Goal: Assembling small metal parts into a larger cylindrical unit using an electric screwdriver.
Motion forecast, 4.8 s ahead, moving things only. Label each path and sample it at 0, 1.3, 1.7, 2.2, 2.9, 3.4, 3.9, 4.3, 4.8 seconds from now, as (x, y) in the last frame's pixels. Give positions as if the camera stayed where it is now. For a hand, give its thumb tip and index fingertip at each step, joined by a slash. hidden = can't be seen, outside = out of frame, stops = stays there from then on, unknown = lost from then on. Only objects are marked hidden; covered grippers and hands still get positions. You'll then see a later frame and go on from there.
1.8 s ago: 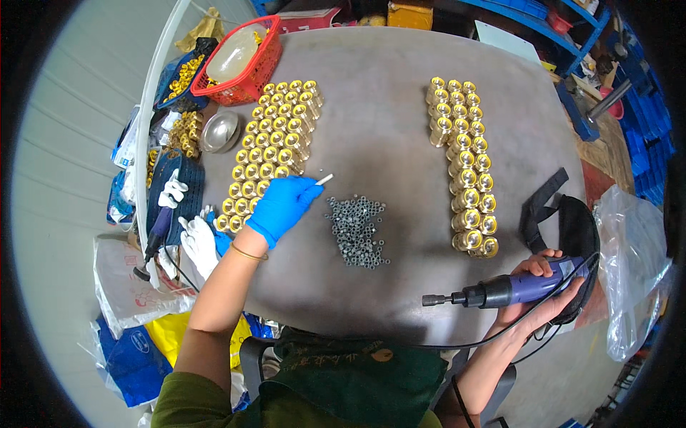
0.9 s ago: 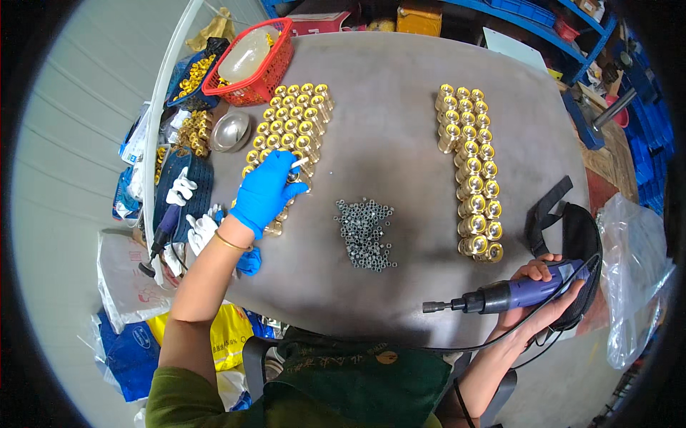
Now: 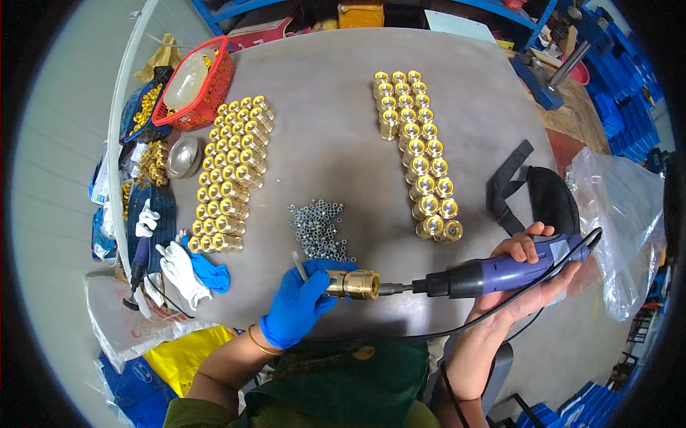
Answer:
purple electric screwdriver: (495, 274) (551, 291) (555, 298) (546, 297) (542, 296) (536, 305) (523, 305) (524, 304) (532, 311)
thin metal rod: (300, 266) hidden hidden (392, 261) (400, 263) (346, 245) (344, 262) (348, 267) (351, 269)
brass cylindrical unit: (354, 285) hidden (365, 265) (381, 268) (386, 273) (389, 277) (390, 291) (392, 291) (396, 294)
left hand: (332, 280)/(347, 270) (383, 274)/(374, 255) (370, 270)/(368, 245) (382, 282)/(385, 257) (389, 272)/(395, 246) (373, 271)/(374, 268) (380, 289)/(389, 280) (380, 286)/(385, 284) (384, 285)/(391, 287)
right hand: (578, 265)/(553, 228) (614, 333)/(603, 227) (618, 324)/(612, 243) (613, 313)/(605, 245) (611, 311)/(602, 247) (611, 332)/(605, 273) (610, 325)/(597, 268) (611, 336)/(599, 261) (614, 342)/(610, 268)

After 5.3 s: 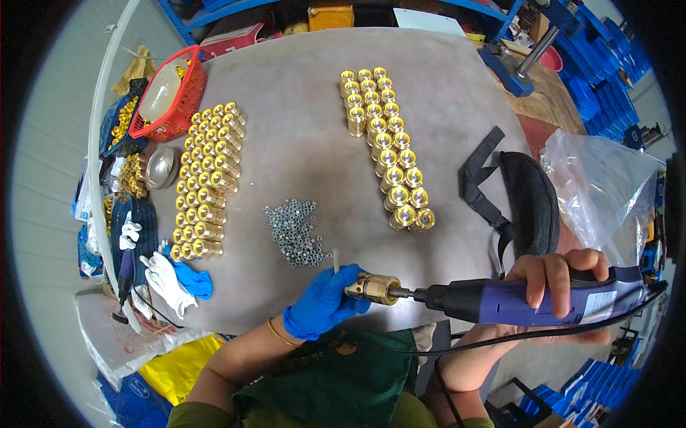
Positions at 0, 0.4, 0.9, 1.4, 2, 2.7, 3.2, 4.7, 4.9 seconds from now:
purple electric screwdriver: (520, 302) (531, 293) (513, 294) (509, 296) (507, 300) (513, 284) (505, 275) (469, 255) (467, 253)
thin metal rod: (336, 262) (330, 259) (331, 262) (330, 262) (330, 262) (359, 117) (319, 100) (350, 263) (335, 251)
brass cylindrical unit: (376, 288) (362, 284) (366, 287) (366, 287) (368, 287) (354, 131) stops
left hand: (362, 281)/(371, 286) (345, 268)/(354, 275) (358, 289)/(361, 283) (358, 287)/(361, 288) (355, 279)/(362, 286) (358, 139)/(347, 81) (332, 117)/(338, 121) (355, 276)/(375, 262) (340, 264)/(354, 252)
right hand: (605, 332)/(607, 258) (610, 342)/(628, 228) (610, 313)/(614, 233) (601, 336)/(596, 235) (598, 331)/(585, 257) (594, 305)/(585, 228) (591, 291)/(574, 225) (547, 241)/(516, 214) (536, 235)/(507, 210)

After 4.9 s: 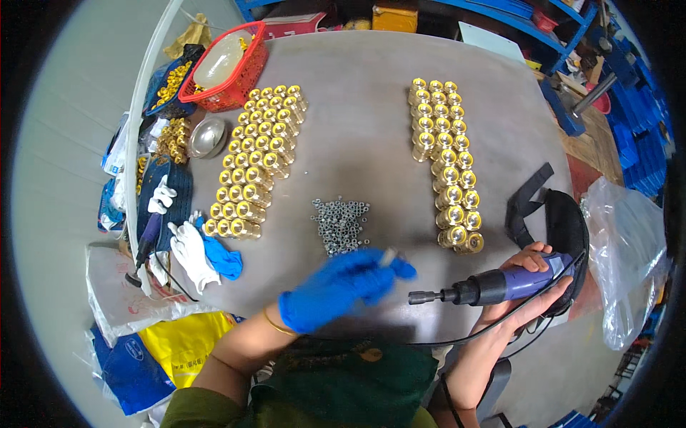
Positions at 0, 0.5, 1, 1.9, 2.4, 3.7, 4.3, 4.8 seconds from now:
purple electric screwdriver: (506, 284) (503, 282) (501, 283) (499, 282) (496, 281) (495, 280) (504, 282) (518, 298)
thin metal rod: (387, 259) (310, 186) (319, 180) (314, 179) (309, 173) (280, 150) (302, 228) (338, 261)
brass cylindrical unit: (275, 164) (275, 164) (275, 164) (275, 164) (275, 164) (276, 168) (353, 255) (391, 288)
left hand: (390, 273)/(404, 263) (307, 198)/(310, 197) (313, 188)/(312, 184) (312, 190)/(310, 182) (309, 182)/(307, 186) (284, 170)/(273, 146) (338, 248)/(344, 241) (380, 276)/(388, 270)
right hand: (570, 277)/(550, 249) (571, 273)/(550, 245) (571, 271)/(549, 245) (569, 267)/(544, 242) (568, 265)/(542, 241) (567, 261)/(542, 238) (586, 284)/(567, 249) (599, 307)/(584, 267)

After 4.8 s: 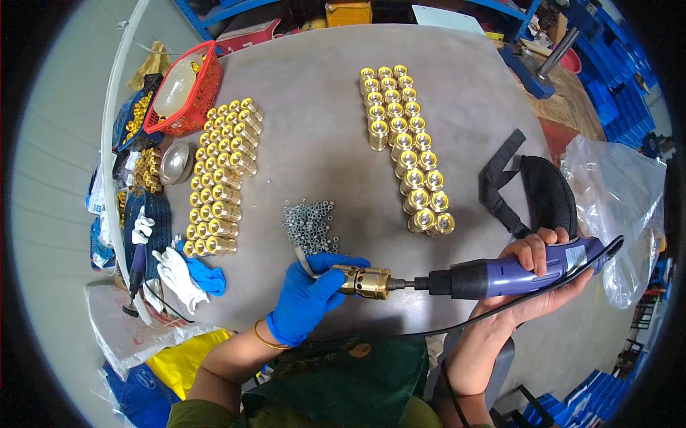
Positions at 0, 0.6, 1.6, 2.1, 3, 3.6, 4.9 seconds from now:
purple electric screwdriver: (498, 276) (498, 270) (517, 279) (505, 273) (494, 263) (489, 261) (483, 259)
thin metal rod: (304, 262) (313, 259) (359, 115) (329, 196) (368, 254) (287, 194) (292, 197)
brass cylindrical unit: (366, 281) (371, 274) (385, 150) stops
left hand: (348, 272)/(357, 265) (352, 264)/(362, 262) (368, 141)/(368, 128) (333, 202)/(333, 198) (374, 271)/(391, 267) (284, 204)/(282, 200) (287, 207)/(289, 197)
right hand: (593, 274)/(568, 234) (586, 273)/(561, 235) (596, 282)/(583, 241) (592, 269)/(570, 229) (560, 251)/(537, 225) (560, 247)/(535, 220) (553, 238)/(524, 217)

